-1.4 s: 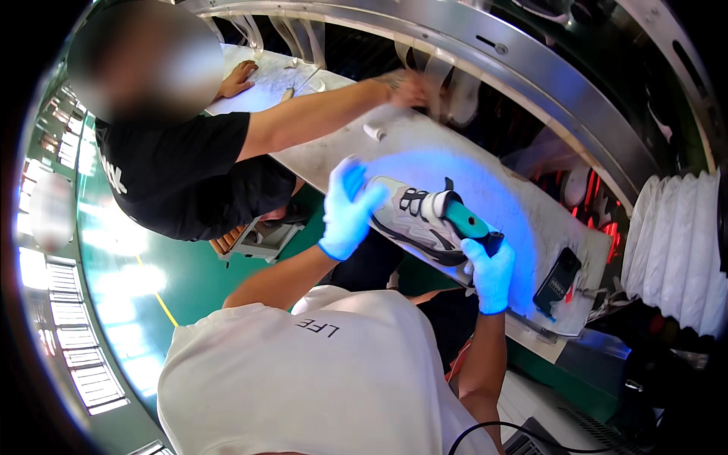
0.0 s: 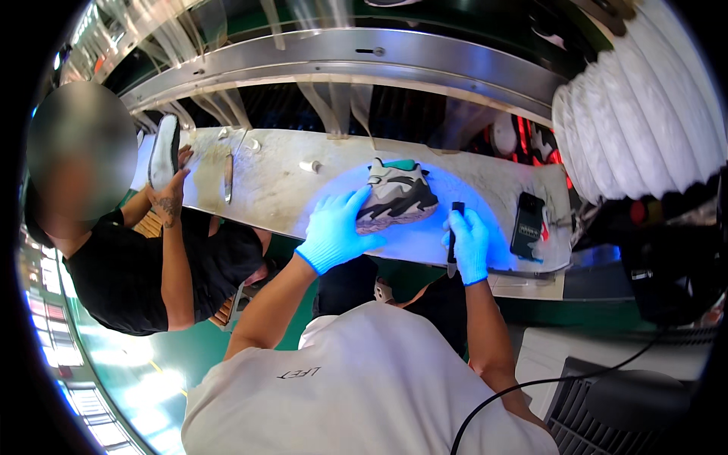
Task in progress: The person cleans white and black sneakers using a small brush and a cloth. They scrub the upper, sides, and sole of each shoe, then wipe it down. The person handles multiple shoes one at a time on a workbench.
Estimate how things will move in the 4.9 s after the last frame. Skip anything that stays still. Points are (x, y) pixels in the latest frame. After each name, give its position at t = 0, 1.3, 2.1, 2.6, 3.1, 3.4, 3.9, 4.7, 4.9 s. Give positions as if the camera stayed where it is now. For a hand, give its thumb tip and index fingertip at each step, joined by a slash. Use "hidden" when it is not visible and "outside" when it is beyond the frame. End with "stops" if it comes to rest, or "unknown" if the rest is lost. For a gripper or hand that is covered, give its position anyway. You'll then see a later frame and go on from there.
white and black sneaker with teal last: (396, 196) (400, 215) outside outside hidden hidden hidden hidden hidden
white sneaker upper with teal last: hidden hidden hidden hidden hidden hidden (444, 135) (373, 211) (370, 214)
black shoe sole with pink tread: hidden (539, 22) (539, 22) (539, 22) (539, 22) (539, 22) (539, 22) (524, 5) (508, 28)
black-handled knife tool: (455, 237) (478, 230) stops
left hand: (378, 237)/(364, 187) (381, 245)/(373, 210) (354, 210)/(346, 197) (358, 213)/(349, 200) (350, 213)/(341, 201) (348, 215)/(338, 202) (354, 209)/(344, 193) (387, 247)/(354, 206) (385, 249)/(349, 211)
right hand: (452, 213)/(448, 219) (431, 225)/(437, 197) outside (308, 14)/outside (436, 135)/(444, 121) (481, 131)/(496, 127) (475, 126)/(456, 119) (515, 24)/(532, 22) (505, 18)/(515, 23)

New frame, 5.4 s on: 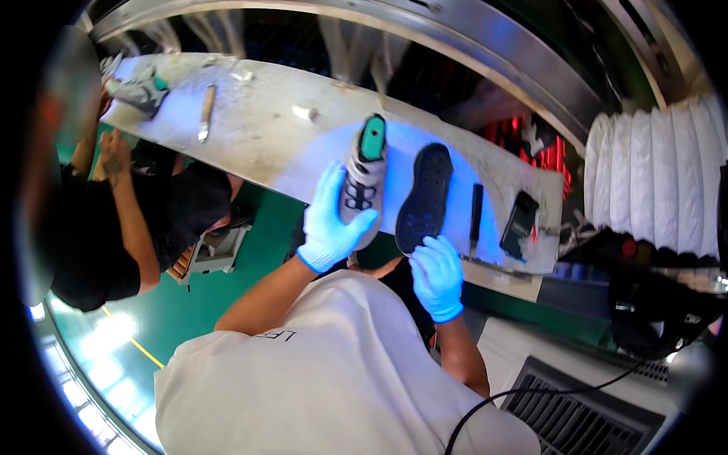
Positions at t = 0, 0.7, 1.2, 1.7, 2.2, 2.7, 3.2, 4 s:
white sneaker upper with teal last: (364, 182) (404, 180) (416, 203) (415, 226) (415, 216) (414, 221) (413, 221) (403, 205)
black shoe sole with pink tread: (424, 199) (443, 257) (421, 271) (423, 276) (424, 268) (424, 274) (417, 282) (393, 241)
left hand: (373, 217)/(342, 170) (398, 217)/(405, 175) (405, 247)/(408, 243) (426, 283)/(400, 268) (426, 273)/(398, 263) (416, 279)/(403, 252) (399, 273)/(407, 238) (377, 244)/(382, 203)
right hand: (415, 258)/(419, 250) (433, 267)/(451, 250) (438, 259)/(448, 238) (419, 277)/(439, 266) (420, 271)/(439, 266) (414, 270)/(454, 248) (383, 276)/(434, 230) (365, 238)/(413, 208)

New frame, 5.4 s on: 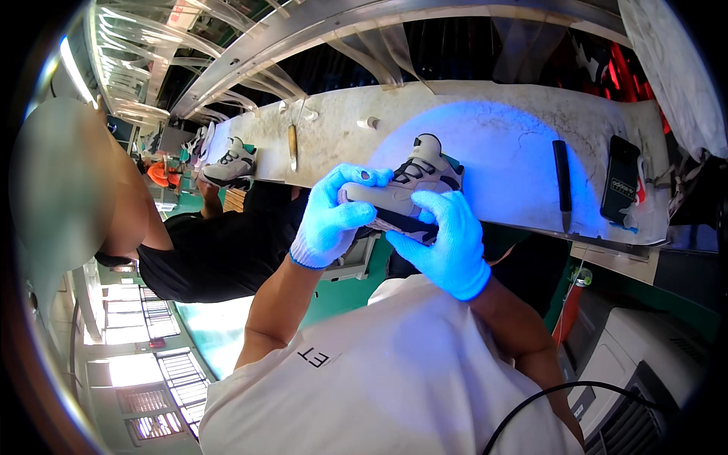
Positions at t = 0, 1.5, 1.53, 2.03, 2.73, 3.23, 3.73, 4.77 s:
white sneaker upper with teal last: (407, 190) (403, 181) (403, 182) (406, 175) (424, 178) (416, 174) (417, 172) (463, 203)
black shoe sole with pink tread: (404, 225) (402, 214) (401, 214) (389, 210) (410, 209) (416, 210) (395, 213) (481, 225)
left hand: (366, 211)/(370, 178) (364, 211)/(373, 180) (364, 210)/(374, 178) (406, 197)/(381, 176) (388, 223)/(399, 184) (407, 210)/(386, 167) (427, 208)/(395, 168) (466, 252)/(465, 217)
right hand: (395, 234)/(415, 198) (401, 227)/(423, 182) (400, 227)/(420, 182) (387, 222)/(408, 179) (414, 224)/(436, 182) (411, 218)/(431, 175) (408, 220)/(426, 176) (477, 268)/(525, 204)

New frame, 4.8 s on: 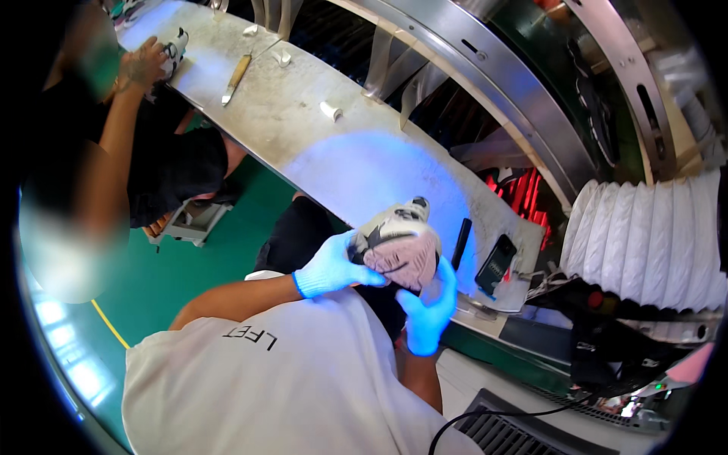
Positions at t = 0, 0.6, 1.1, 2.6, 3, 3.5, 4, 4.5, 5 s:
white sneaker upper with teal last: (395, 233) (360, 233) (390, 241) (389, 245) (391, 236) (392, 211) stops
black shoe sole with pink tread: (404, 257) (341, 273) (360, 241) (368, 273) (366, 264) (366, 219) (378, 235) (386, 243) (390, 244)
left hand: (387, 275)/(385, 244) (352, 297)/(330, 267) (398, 314)/(390, 309) (369, 298)/(361, 262) (376, 304)/(381, 281) (424, 287)/(430, 262) (347, 242)/(372, 198) (371, 249)/(383, 232) (374, 252)/(383, 228)
right hand: (399, 292)/(439, 254) (327, 283)/(363, 235) (363, 314)/(389, 272) (371, 297)/(402, 262) (366, 298)/(388, 265) (402, 287)/(424, 266) (386, 261)/(417, 232) stops

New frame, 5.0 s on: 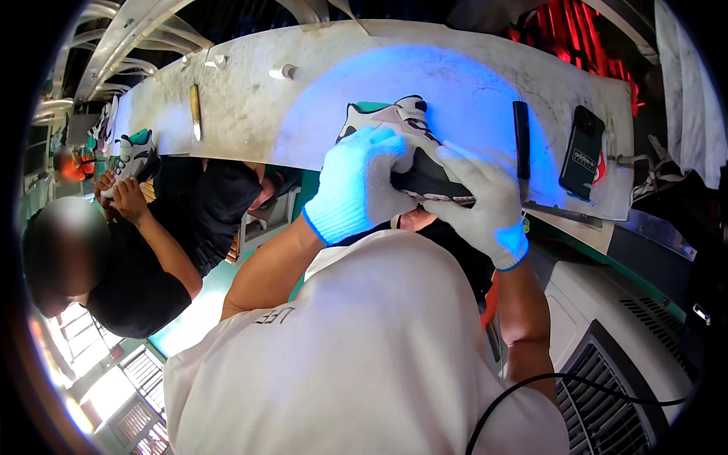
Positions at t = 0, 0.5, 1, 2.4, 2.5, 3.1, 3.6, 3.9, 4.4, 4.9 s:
white sneaker upper with teal last: (404, 139) (400, 118) (388, 139) (446, 153) (445, 157) (450, 175) (515, 185) (516, 183) (520, 208) (475, 200)
black shoe sole with pink tread: (419, 182) (424, 183) (393, 175) (500, 152) (502, 155) (496, 172) (544, 180) (544, 176) (558, 212) (524, 231)
left hand: (406, 197)/(398, 167) (416, 191)/(412, 150) (347, 147)/(345, 101) (426, 190)/(413, 121) (421, 197)/(415, 118) (433, 201)/(440, 132) (473, 196)/(489, 164) (474, 188)/(484, 158) (495, 248)/(522, 185) (493, 271)/(508, 254)
right hand: (430, 203)/(441, 150) (416, 172)/(420, 136) (452, 136)/(463, 122) (523, 241)/(515, 67) (530, 233)/(505, 84) (512, 196)/(488, 111) (585, 224)/(553, 94) (577, 203)/(563, 97) (565, 219)/(555, 145) (570, 238)/(547, 163)

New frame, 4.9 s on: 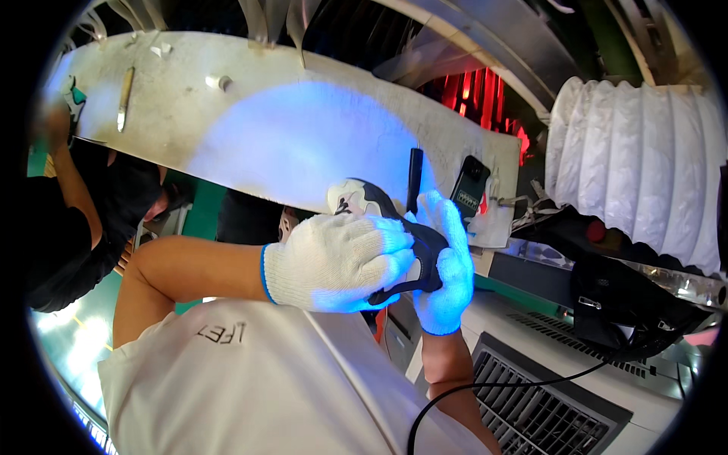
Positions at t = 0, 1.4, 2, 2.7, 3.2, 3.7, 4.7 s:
white sneaker upper with teal last: (375, 223) (267, 174) (262, 176) (259, 184) (271, 169) (291, 157) (293, 154)
black shoe sole with pink tread: (416, 248) (267, 220) (265, 225) (267, 234) (277, 206) (300, 193) (301, 187)
black-handled knife tool: (414, 184) (334, 184) (313, 194) (303, 205) (327, 163) (319, 143) (319, 143)
left hand: (390, 282)/(405, 264) (266, 249)/(260, 137) (277, 243)/(275, 151) (280, 253)/(265, 179) (281, 229)/(257, 159) (297, 209)/(283, 157) (292, 206)/(284, 156)
right hand: (456, 251)/(436, 197) (375, 101)/(355, 129) (395, 113)/(355, 129) (377, 113)/(348, 140) (393, 95)/(372, 111) (391, 81)/(360, 103) (374, 71)/(348, 86)

